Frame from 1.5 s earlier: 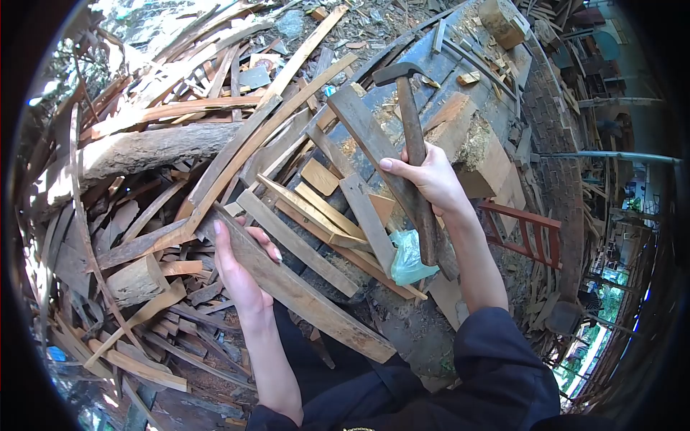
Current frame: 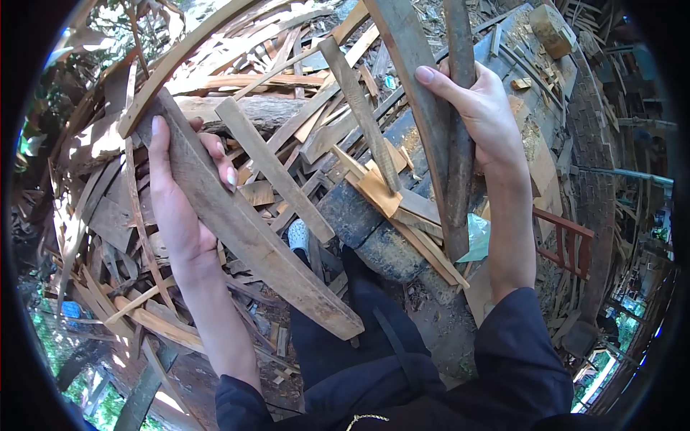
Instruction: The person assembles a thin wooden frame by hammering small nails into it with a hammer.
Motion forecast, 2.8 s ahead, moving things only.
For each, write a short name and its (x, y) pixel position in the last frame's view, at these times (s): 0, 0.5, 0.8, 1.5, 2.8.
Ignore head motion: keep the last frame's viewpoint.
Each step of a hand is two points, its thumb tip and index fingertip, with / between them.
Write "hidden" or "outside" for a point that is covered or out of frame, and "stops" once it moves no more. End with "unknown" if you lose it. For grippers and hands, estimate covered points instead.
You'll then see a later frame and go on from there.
wooden frame with slats: (278, 175) (255, 170) (247, 163) (296, 188) (404, 253)
claw hammer with wooden handle: (461, 119) (431, 99) (422, 85) (500, 69) (508, 121)
left hand: (158, 122)/(201, 122) (153, 135)/(192, 129) (153, 137)/(191, 130) (186, 156)/(240, 152) (337, 198)/(360, 195)
right hand: (418, 72)/(425, 75) (373, 57)/(392, 60) (362, 49)/(384, 52) (459, 73)/(479, 77) (483, 133)/(493, 132)

